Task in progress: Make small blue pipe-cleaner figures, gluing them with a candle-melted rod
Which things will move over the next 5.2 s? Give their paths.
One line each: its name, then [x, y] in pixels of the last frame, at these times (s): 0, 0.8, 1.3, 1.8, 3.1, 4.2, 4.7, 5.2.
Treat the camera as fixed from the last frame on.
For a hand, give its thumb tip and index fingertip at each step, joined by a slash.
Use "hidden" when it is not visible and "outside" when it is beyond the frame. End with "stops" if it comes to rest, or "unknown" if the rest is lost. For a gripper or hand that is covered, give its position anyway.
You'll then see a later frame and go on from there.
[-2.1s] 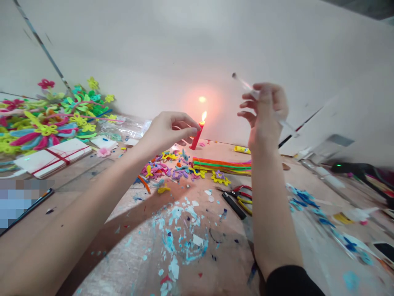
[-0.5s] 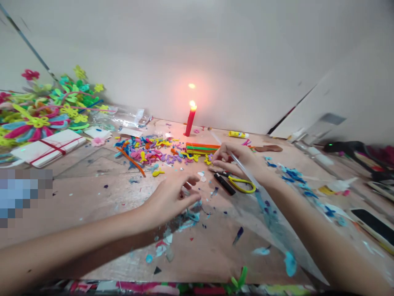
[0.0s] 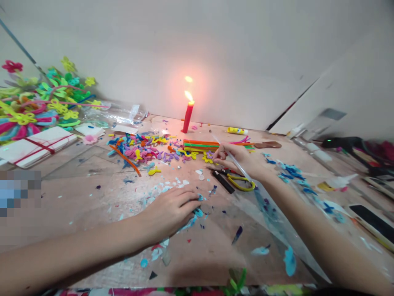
translucent hot-glue rod: [236, 162] [232, 153] [221, 130] [220, 132] [225, 112] [208, 110] [211, 106] [210, 106]
small dark blue pipe-cleaner figure: hidden hidden [140, 138] hidden [184, 117] [179, 126] stops
left hand: [193, 211]/[201, 206] [157, 139]/[157, 142] [135, 136]/[138, 134] unknown
right hand: [215, 160]/[224, 161] [214, 156]/[219, 156] [204, 131]/[208, 134] [201, 133]/[205, 135] [211, 96]/[208, 108] [199, 100]/[200, 102] [203, 98]/[204, 99] [202, 99]/[202, 99]

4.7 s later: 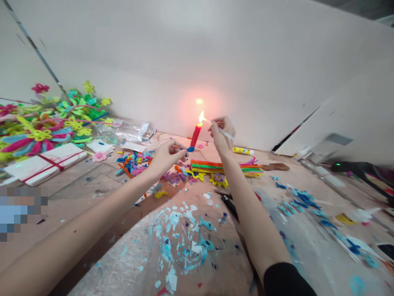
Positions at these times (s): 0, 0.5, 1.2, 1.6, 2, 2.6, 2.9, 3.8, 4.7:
translucent hot-glue rod: [220, 130] [219, 130] [238, 119] [239, 150] [248, 157] [258, 162] [259, 164] [264, 181] [262, 186]
small dark blue pipe-cleaner figure: [190, 150] [190, 150] [189, 149] [192, 148] [197, 144] [201, 143] [201, 143] [204, 146] [204, 147]
left hand: [189, 153]/[186, 151] [188, 153]/[185, 151] [188, 151]/[184, 150] [189, 149]/[188, 150] [194, 146]/[194, 145] [197, 146]/[197, 145] [198, 146]/[198, 144] [201, 150]/[202, 147] [199, 150]/[201, 147]
right hand: [213, 122]/[213, 123] [212, 124]/[212, 123] [227, 113]/[228, 110] [244, 152]/[245, 150] [251, 160]/[248, 155] [252, 162]/[251, 159] [252, 162]/[251, 159] [242, 173]/[236, 171] [242, 179]/[235, 174]

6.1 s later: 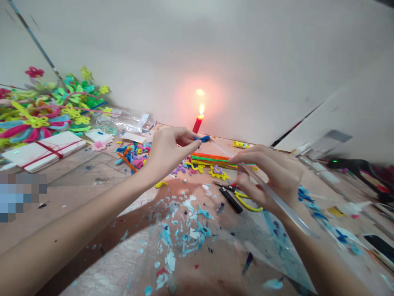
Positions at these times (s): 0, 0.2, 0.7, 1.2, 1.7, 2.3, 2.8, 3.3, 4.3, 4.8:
translucent hot-glue rod: [256, 178] [252, 180] [249, 184] [249, 184] [248, 183] [248, 185] [244, 188] [245, 194] [288, 166] [267, 186]
small dark blue pipe-cleaner figure: [204, 139] [204, 140] [203, 141] [203, 141] [202, 142] [201, 143] [200, 147] [203, 150] [201, 146] [203, 151]
left hand: [199, 143]/[200, 142] [200, 143]/[200, 142] [199, 144]/[200, 143] [199, 146]/[200, 144] [199, 146]/[199, 145] [197, 144]/[197, 146] [196, 149]/[196, 149] [199, 153]/[197, 155] [197, 148]/[194, 150] [199, 153]/[197, 153]
right hand: [239, 169]/[231, 165] [236, 169]/[227, 166] [233, 169]/[223, 168] [233, 169]/[222, 169] [231, 171]/[224, 170] [229, 172]/[224, 169] [225, 174]/[222, 175] [230, 171]/[220, 173] [254, 151]/[245, 150] [254, 174]/[245, 169]

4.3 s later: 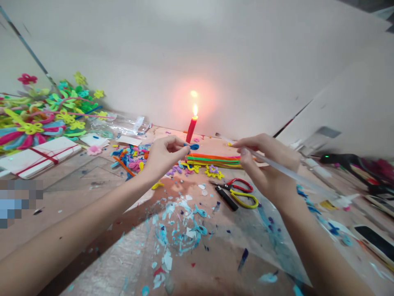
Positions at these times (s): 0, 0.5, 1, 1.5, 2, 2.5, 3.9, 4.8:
translucent hot-glue rod: [271, 163] [257, 183] [256, 211] [259, 229] stops
small dark blue pipe-cleaner figure: [193, 147] [197, 151] [197, 156] [202, 167] [203, 183] [202, 189] [198, 185] [200, 186]
left hand: [190, 149]/[187, 151] [192, 154]/[191, 154] [194, 160]/[193, 159] [198, 169]/[197, 169] [200, 184]/[198, 183] [200, 189]/[198, 191] [197, 185]/[200, 184] [200, 185]/[198, 186]
right hand: [243, 150]/[234, 149] [245, 172]/[237, 168] [260, 207]/[248, 200] [236, 201]/[227, 196] [208, 197]/[207, 197] [209, 192]/[209, 193] [204, 185]/[200, 185] [205, 184]/[200, 186]

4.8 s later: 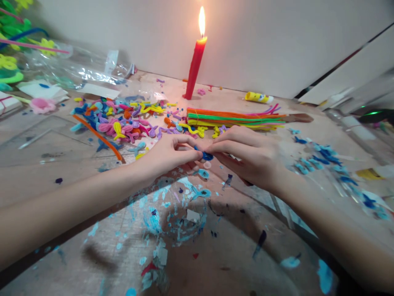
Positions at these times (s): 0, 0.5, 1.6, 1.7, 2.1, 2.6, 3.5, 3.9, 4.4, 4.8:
left hand: [206, 155]/[203, 155] [208, 158]/[202, 156] [212, 162]/[204, 155] [212, 162]/[204, 155] [209, 160]/[203, 155] [208, 160]/[203, 156] [206, 157]/[199, 154] [204, 158]/[199, 154] [207, 159]/[200, 156] [207, 159]/[199, 157]
right hand: [213, 153]/[206, 156] [213, 153]/[206, 156] [213, 150]/[206, 153] [212, 150]/[206, 153] [213, 151]/[207, 152] [212, 152]/[206, 152] [228, 157]/[227, 156] [209, 167]/[207, 164] [219, 162]/[216, 159] [213, 163]/[210, 160]

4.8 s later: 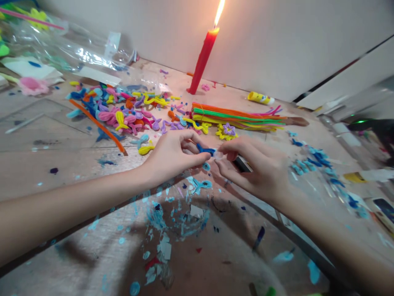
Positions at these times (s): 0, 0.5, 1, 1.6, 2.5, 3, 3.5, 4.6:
left hand: [214, 156]/[205, 153] [213, 155]/[205, 154] [213, 156]/[207, 153] [214, 156]/[207, 154] [211, 157]/[209, 156] [206, 154]/[203, 154] [207, 148]/[202, 147] [208, 153]/[203, 154]
right hand: [221, 160]/[218, 156] [220, 159]/[216, 155] [222, 159]/[219, 156] [220, 158]/[215, 157] [218, 157]/[211, 153] [216, 156]/[210, 155] [225, 154]/[220, 145] [213, 158]/[213, 160]

